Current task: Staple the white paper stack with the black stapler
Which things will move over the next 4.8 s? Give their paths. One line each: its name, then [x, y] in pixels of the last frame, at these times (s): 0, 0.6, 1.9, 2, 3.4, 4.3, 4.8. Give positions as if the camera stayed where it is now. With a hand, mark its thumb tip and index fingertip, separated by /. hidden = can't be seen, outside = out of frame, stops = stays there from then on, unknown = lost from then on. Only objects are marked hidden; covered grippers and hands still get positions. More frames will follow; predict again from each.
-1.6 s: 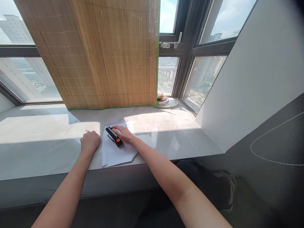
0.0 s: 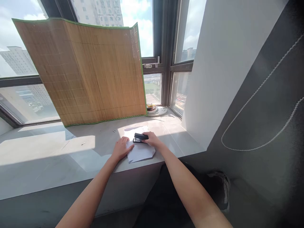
left hand: [132, 145]/[130, 141] [132, 145]/[130, 139] [125, 139]/[128, 138] [122, 137]/[124, 136] [118, 137]/[119, 135] [123, 142]/[128, 142] [122, 139]/[126, 142]
right hand: [143, 141]/[140, 138] [146, 132]/[144, 133] [141, 141]/[140, 138] [140, 140]/[138, 137] [143, 142]/[141, 138] [137, 133]/[135, 136] [158, 131]/[157, 130]

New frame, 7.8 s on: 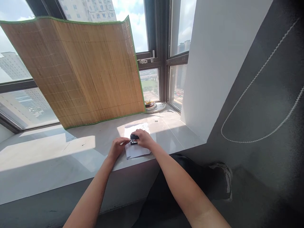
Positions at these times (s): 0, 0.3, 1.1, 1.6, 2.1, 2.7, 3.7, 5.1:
black stapler: [134, 139] [137, 135] [132, 142] [157, 128] [152, 129] [152, 129] [149, 129] [158, 126]
left hand: [129, 141]/[131, 141] [129, 140]/[131, 140] [130, 143]/[126, 140] [131, 143]/[133, 138] [133, 143]/[134, 139] [147, 146]/[149, 137] unknown
right hand: [135, 140]/[131, 137] [139, 136]/[133, 133] [133, 140]/[126, 141] [158, 128]/[152, 125] [151, 131]/[147, 127] [149, 129]/[145, 127] [147, 130]/[142, 129] [158, 128]/[156, 122]

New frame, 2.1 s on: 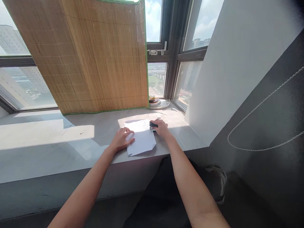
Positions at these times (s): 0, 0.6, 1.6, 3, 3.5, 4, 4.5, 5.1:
black stapler: [154, 125] [153, 126] [151, 126] [160, 123] [144, 126] [147, 129] [156, 128] [158, 132]
white paper stack: [140, 137] [140, 140] hidden [141, 139] [139, 140] [151, 138] [159, 138] [111, 147]
small strip of staples: [159, 118] [159, 118] [159, 118] [159, 118] [159, 118] [159, 118] [159, 118] [165, 117]
left hand: [134, 138]/[134, 134] [148, 142]/[150, 133] unknown
right hand: [153, 127]/[149, 123] [151, 125]/[147, 122] [149, 125]/[144, 124] [161, 126]/[159, 119] [144, 128]/[145, 126] [150, 133]/[150, 130] [157, 133]/[159, 130] [164, 119]/[162, 117]

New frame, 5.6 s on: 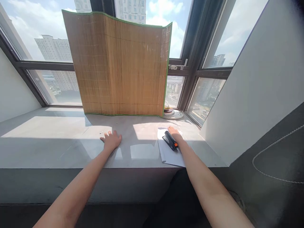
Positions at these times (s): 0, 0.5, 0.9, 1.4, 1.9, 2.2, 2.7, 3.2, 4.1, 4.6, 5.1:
black stapler: [171, 141] [171, 141] [171, 141] [126, 140] [150, 139] [153, 139] [155, 141] [158, 141] [156, 141] [146, 140] [156, 135]
white paper stack: [170, 149] [170, 149] [170, 149] [170, 149] [152, 150] [155, 149] [158, 151] [167, 152] stops
small strip of staples: [163, 127] [146, 127] [133, 127] stops
left hand: [120, 135]/[115, 133] [111, 132]/[114, 132] [111, 133]/[115, 132] [112, 132]/[115, 133] [112, 132]/[114, 133] [132, 135]/[135, 134] [143, 144]/[145, 140] [147, 147]/[146, 139] [144, 136]/[145, 136] [129, 134]/[138, 135] [135, 138]/[136, 134]
right hand: [166, 132]/[165, 130] [130, 133]/[129, 128] [149, 128]/[149, 133] [128, 141]/[133, 138] [151, 144]/[154, 143] [154, 146]/[157, 144] [159, 144]/[158, 141] [169, 135]/[166, 139] [157, 142]/[157, 137] [149, 143]/[144, 141] [156, 139]/[155, 136]

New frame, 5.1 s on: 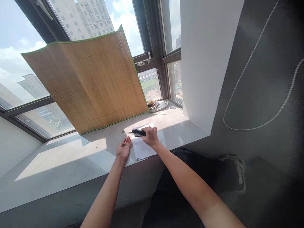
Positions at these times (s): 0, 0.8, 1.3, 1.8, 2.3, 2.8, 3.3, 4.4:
black stapler: [139, 132] [138, 138] [139, 139] [144, 138] [144, 138] [144, 138] [144, 138] [141, 139]
small strip of staples: [123, 132] [123, 132] [123, 132] [123, 132] [123, 132] [123, 132] [125, 132] [132, 141]
left hand: [125, 141]/[125, 138] [135, 140]/[134, 135] [136, 141]/[137, 137] [130, 144]/[132, 140] [135, 145]/[132, 138] [128, 141]/[129, 139] [125, 135]/[128, 136] [132, 141]/[134, 140]
right hand: [141, 135]/[140, 133] [135, 142]/[131, 140] [136, 141]/[136, 142] [162, 126]/[160, 126] [163, 124]/[162, 120] [162, 124]/[160, 124] [153, 130]/[151, 131] [142, 141]/[141, 138]

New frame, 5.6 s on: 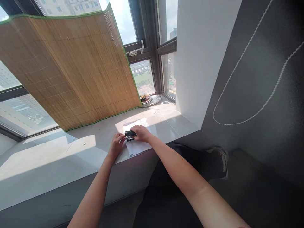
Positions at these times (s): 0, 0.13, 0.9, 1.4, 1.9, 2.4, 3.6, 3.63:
black stapler: [131, 135] [131, 135] [136, 130] [130, 138] [129, 138] [149, 120] [147, 124] [147, 124]
left hand: [125, 137]/[126, 138] [126, 137]/[127, 138] [126, 139]/[128, 138] [127, 140]/[125, 136] [125, 139]/[125, 137] [128, 138]/[129, 137] [146, 140]/[148, 132] [146, 140]/[149, 132]
right hand: [132, 137]/[132, 134] [132, 136]/[132, 134] [139, 131]/[135, 129] [133, 137]/[128, 136] [131, 137]/[126, 137] [150, 120]/[146, 116] [146, 123]/[144, 122] [146, 123]/[144, 122]

